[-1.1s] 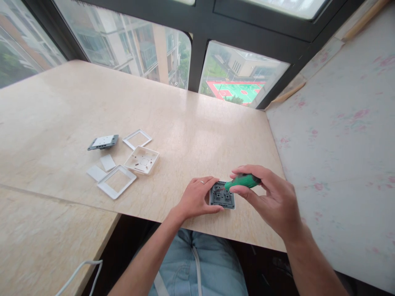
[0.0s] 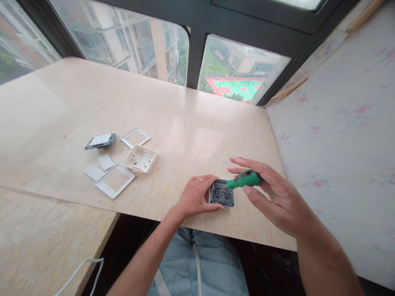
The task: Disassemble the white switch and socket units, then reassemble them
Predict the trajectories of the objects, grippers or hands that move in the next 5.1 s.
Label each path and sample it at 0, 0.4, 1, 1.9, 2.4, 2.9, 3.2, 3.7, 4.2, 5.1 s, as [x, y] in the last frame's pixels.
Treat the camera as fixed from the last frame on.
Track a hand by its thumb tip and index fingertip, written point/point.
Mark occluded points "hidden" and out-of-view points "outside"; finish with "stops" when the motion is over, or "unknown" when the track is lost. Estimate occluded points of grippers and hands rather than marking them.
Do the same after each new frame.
right hand: [245, 187]/[236, 162] [232, 181]/[237, 156] [243, 185]/[236, 160] [243, 185]/[238, 159] [245, 186]/[236, 163] [233, 185]/[243, 176] [232, 185]/[239, 164] [246, 191]/[236, 166] [235, 182]/[239, 164] [237, 183]/[236, 164]

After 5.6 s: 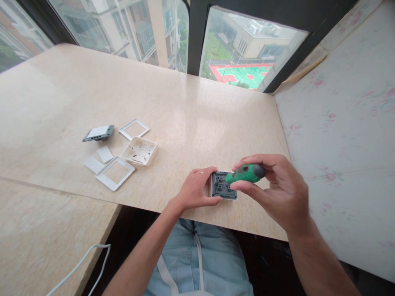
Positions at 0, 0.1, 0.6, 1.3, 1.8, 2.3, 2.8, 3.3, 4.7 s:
green-handled screwdriver: [241, 174] [241, 173] [242, 174] [245, 175] [245, 174] [291, 175] [283, 173] [271, 171] [251, 164]
left hand: [221, 200]/[221, 170] [222, 200]/[221, 170] [221, 200]/[220, 170] [221, 200]/[220, 170] [221, 200]/[221, 170] [221, 202]/[219, 167] [279, 197]/[272, 166] [278, 186]/[270, 170] [265, 177]/[252, 164]
right hand: [231, 184]/[243, 165] [231, 181]/[243, 159] [248, 183]/[242, 158] [235, 182]/[253, 169] [239, 180]/[252, 168] [317, 166]/[329, 155] [271, 181]/[284, 164] [278, 190]/[279, 177] [245, 188]/[238, 183]

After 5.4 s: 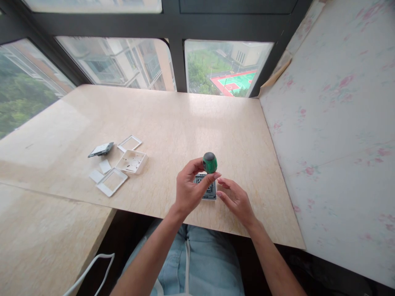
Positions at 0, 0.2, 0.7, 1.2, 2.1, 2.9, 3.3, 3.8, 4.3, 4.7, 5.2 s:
green-handled screwdriver: [210, 164] [210, 165] [215, 165] [217, 166] [215, 172] [213, 172] [217, 173] [223, 172] [216, 171] [222, 169] [219, 168]
grey switch mechanism in white box: [207, 187] [207, 187] [207, 187] [209, 190] [209, 190] [211, 194] [210, 191] [211, 193] stops
left hand: [219, 176]/[210, 163] [219, 176]/[212, 164] [219, 179]/[217, 154] [218, 173]/[223, 164] [208, 168]/[223, 161] [228, 176]/[217, 166] [212, 162]/[225, 162] [221, 163]/[236, 169] [239, 179]/[218, 166] [216, 161]/[234, 158] [227, 174]/[231, 167]
right hand: [218, 192]/[219, 179] [218, 192]/[218, 180] [219, 190]/[219, 180] [211, 201]/[214, 179] stops

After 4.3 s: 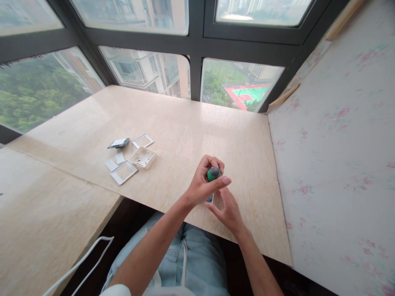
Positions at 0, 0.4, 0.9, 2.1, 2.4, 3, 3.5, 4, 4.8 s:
grey switch mechanism in white box: [209, 198] [208, 195] [208, 197] [205, 194] [205, 195] [203, 193] stops
left hand: [230, 183]/[216, 170] [214, 166]/[230, 166] [221, 177]/[227, 173] [219, 163]/[235, 176] [233, 187]/[224, 175] [217, 163]/[227, 170] [224, 183]/[219, 172] [225, 185]/[226, 170] [208, 165]/[215, 164]

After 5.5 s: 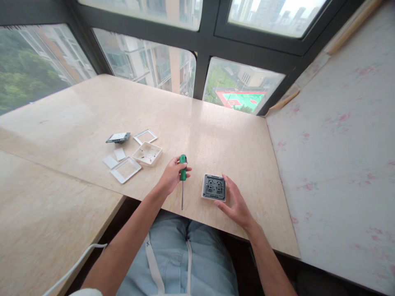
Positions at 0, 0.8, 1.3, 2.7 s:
green-handled screwdriver: [183, 173] [193, 164] stops
left hand: [188, 163]/[185, 159] [195, 168]/[196, 159] [194, 170]/[198, 159] [205, 199]/[208, 174]
right hand: [217, 200]/[224, 176] [213, 196]/[207, 176] [218, 196]/[200, 179] [218, 200]/[216, 200]

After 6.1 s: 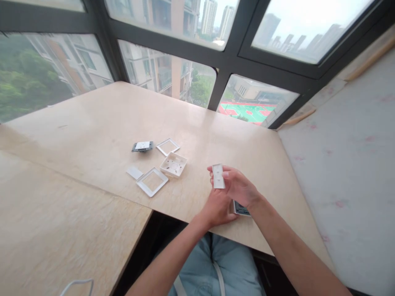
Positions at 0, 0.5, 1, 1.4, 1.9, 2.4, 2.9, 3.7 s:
grey switch mechanism in white box: [241, 209] [246, 206] [249, 208] [250, 208] [249, 208] [248, 209] stops
white rocker plate: [218, 176] [264, 204] [256, 206] [257, 205] [255, 205] [254, 205] [253, 208] [253, 210]
left hand: [240, 213]/[239, 189] [234, 217]/[241, 189] [244, 223]/[250, 197] [248, 224]/[254, 198] [250, 226]/[253, 197] [251, 227]/[253, 197] [242, 226]/[249, 197] [238, 224]/[251, 201]
right hand: [222, 174]/[211, 169] [265, 201]/[257, 196] [256, 204]/[252, 198] [257, 204]/[254, 197] [257, 205]/[253, 199] [257, 206]/[253, 202] [254, 206]/[250, 198] [253, 210]/[245, 199]

